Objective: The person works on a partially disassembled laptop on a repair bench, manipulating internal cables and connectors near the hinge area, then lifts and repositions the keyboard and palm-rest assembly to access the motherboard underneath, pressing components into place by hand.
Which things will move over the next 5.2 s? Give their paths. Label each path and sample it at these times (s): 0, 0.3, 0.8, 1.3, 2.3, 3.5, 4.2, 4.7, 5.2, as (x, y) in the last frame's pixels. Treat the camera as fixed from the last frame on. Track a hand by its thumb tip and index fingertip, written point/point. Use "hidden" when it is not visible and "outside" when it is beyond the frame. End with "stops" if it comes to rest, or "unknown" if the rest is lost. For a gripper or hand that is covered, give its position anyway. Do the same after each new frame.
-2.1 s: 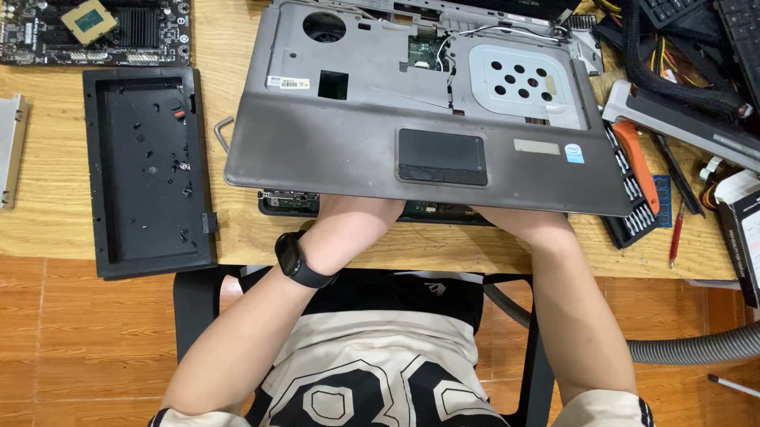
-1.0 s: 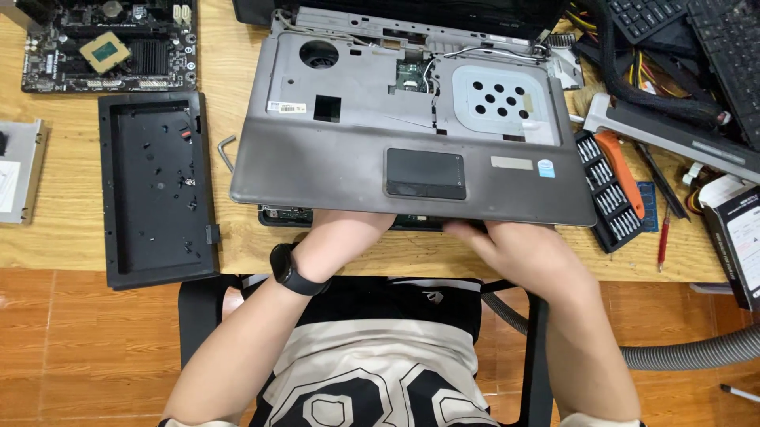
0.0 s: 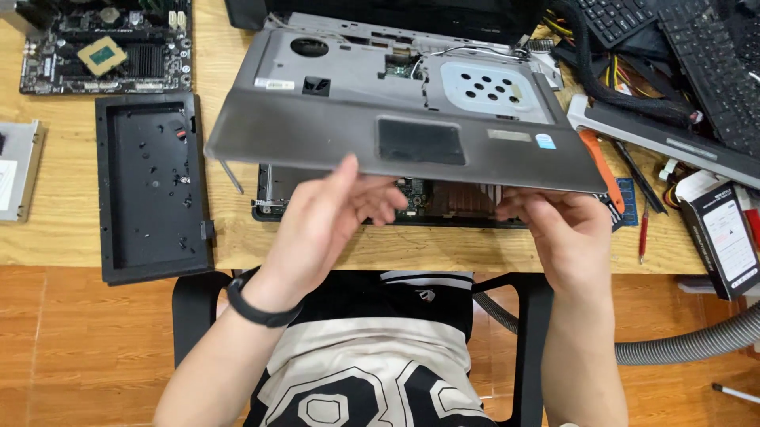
grey laptop palm-rest cover with touchpad: (404, 107) (404, 101) (406, 104) (407, 105) (397, 117) (400, 124) (408, 139) (407, 140) (404, 135)
thin grey laptop cable: (330, 33) (330, 33) (330, 33) (330, 33) (330, 33) (330, 33) (376, 52) (367, 54) (361, 50)
left hand: (353, 172)/(397, 183) (342, 153)/(400, 172) (344, 154)/(404, 175) (345, 156)/(405, 176) (341, 179)/(388, 202) (292, 75)/(289, 61) (367, 63)/(372, 20) (368, 68)/(369, 30) (351, 50)/(355, 23)
right hand: (528, 197)/(518, 185) (420, 182)/(428, 159) (456, 157)/(461, 131) (488, 149)/(481, 136) (498, 236)/(499, 220) (526, 221)/(526, 168) (444, 78)/(448, 33) (461, 71)/(460, 38) (453, 63)/(451, 38)

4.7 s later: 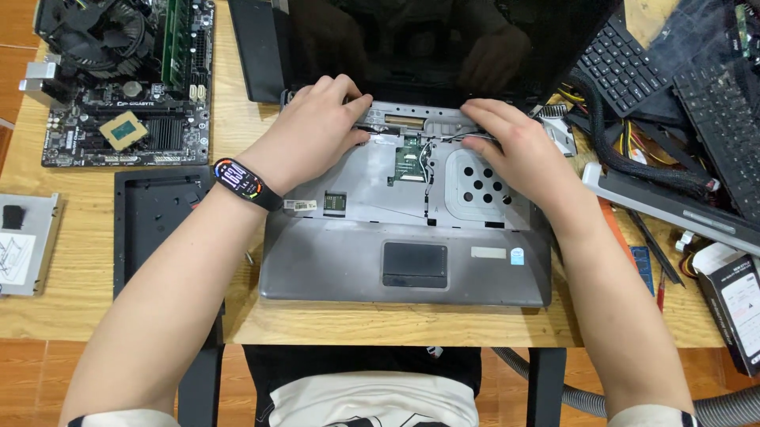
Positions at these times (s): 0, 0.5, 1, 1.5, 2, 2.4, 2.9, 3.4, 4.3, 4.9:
thin grey laptop cable: (366, 128) (360, 124) (342, 123) (350, 126) (361, 126) (373, 124) (372, 126) (337, 123) stops
left hand: (367, 139)/(370, 99) (350, 121)/(354, 93) (323, 119)/(327, 110) (322, 128)/(335, 118) (352, 141)/(351, 110) (379, 146)/(366, 98) (364, 124)/(355, 106) (299, 114)/(300, 105) (322, 124)/(314, 113) (331, 127)/(328, 116)
right hand: (465, 144)/(465, 109) (458, 132)/(457, 105) (380, 150)/(368, 127) (390, 141)/(370, 110) (455, 129)/(435, 100) (462, 132)/(448, 118) (462, 124)/(458, 105) (392, 125)/(391, 99) (365, 132)/(351, 126) (357, 136)/(344, 123)

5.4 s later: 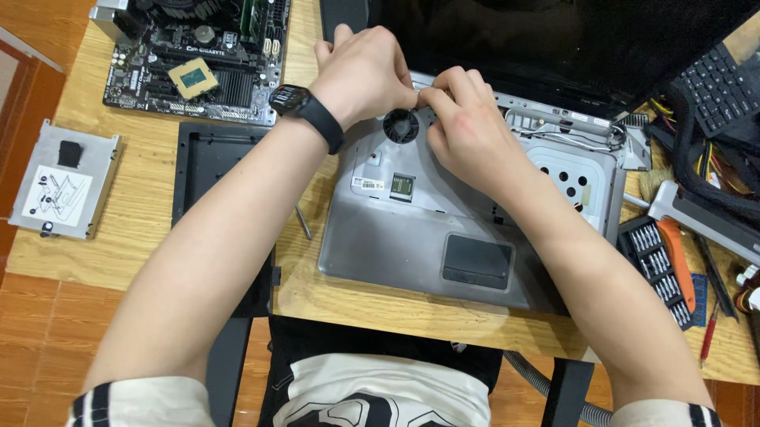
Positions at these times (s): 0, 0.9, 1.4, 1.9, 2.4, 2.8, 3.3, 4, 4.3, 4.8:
thin grey laptop cable: (418, 102) (392, 101) (384, 98) (380, 100) (380, 100) (384, 103) (385, 102) (429, 116) (460, 125) (416, 113)
left hand: (407, 102)/(401, 92) (360, 92)/(375, 86) (352, 103)/(365, 90) (368, 66)/(354, 57) (363, 71)/(355, 60) (369, 77)/(360, 65) (361, 79)/(363, 68) (394, 91)/(405, 86) (442, 135)/(452, 105) (508, 145)/(494, 107)
right hand: (438, 124)/(424, 99) (416, 123)/(406, 106) (412, 124)/(400, 104) (408, 126)/(397, 107) (409, 126)/(397, 107) (407, 118)/(400, 108) (408, 113)/(403, 107) (484, 114)/(482, 101) (559, 148)/(556, 132) (592, 152)/(585, 113)

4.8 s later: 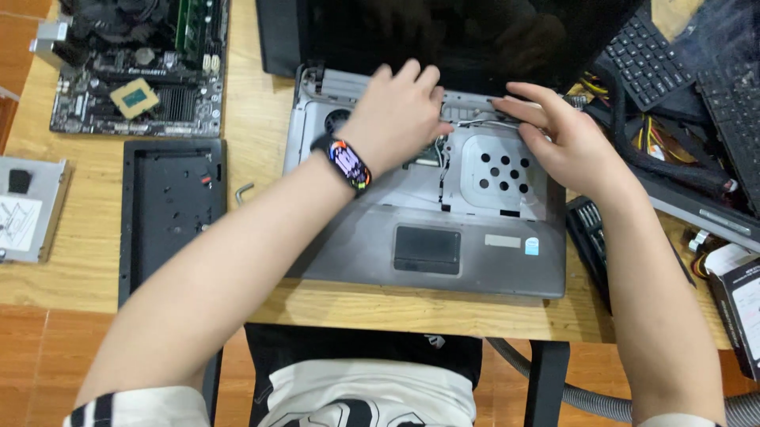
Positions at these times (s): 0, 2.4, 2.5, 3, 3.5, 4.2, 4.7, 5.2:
grey laptop palm-rest cover with touchpad: (422, 193) (401, 202) (405, 208) (410, 206) (410, 210) (412, 203) (416, 203) (424, 200)
left hand: (448, 132)/(430, 97) (536, 178)/(532, 122) (537, 180)/(540, 128) (542, 177)/(540, 122) (543, 180)/(534, 123) (539, 170)/(532, 126) (523, 155)/(530, 131) (414, 139)/(405, 119)

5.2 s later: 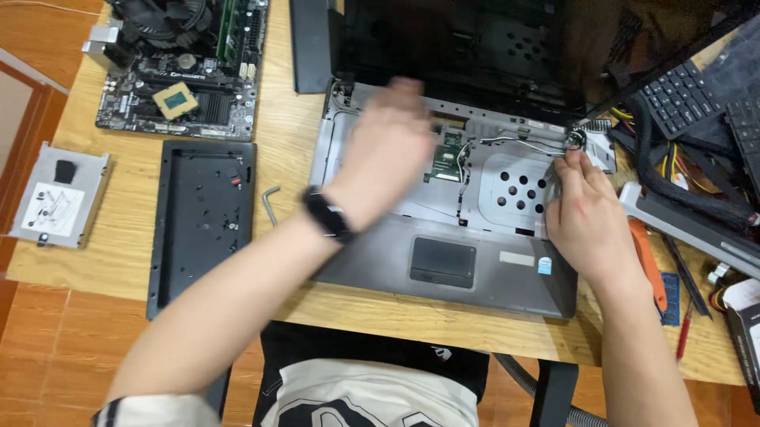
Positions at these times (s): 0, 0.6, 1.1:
left hand: (434, 146)/(426, 126) (404, 158)/(397, 103) (403, 162)/(394, 108)

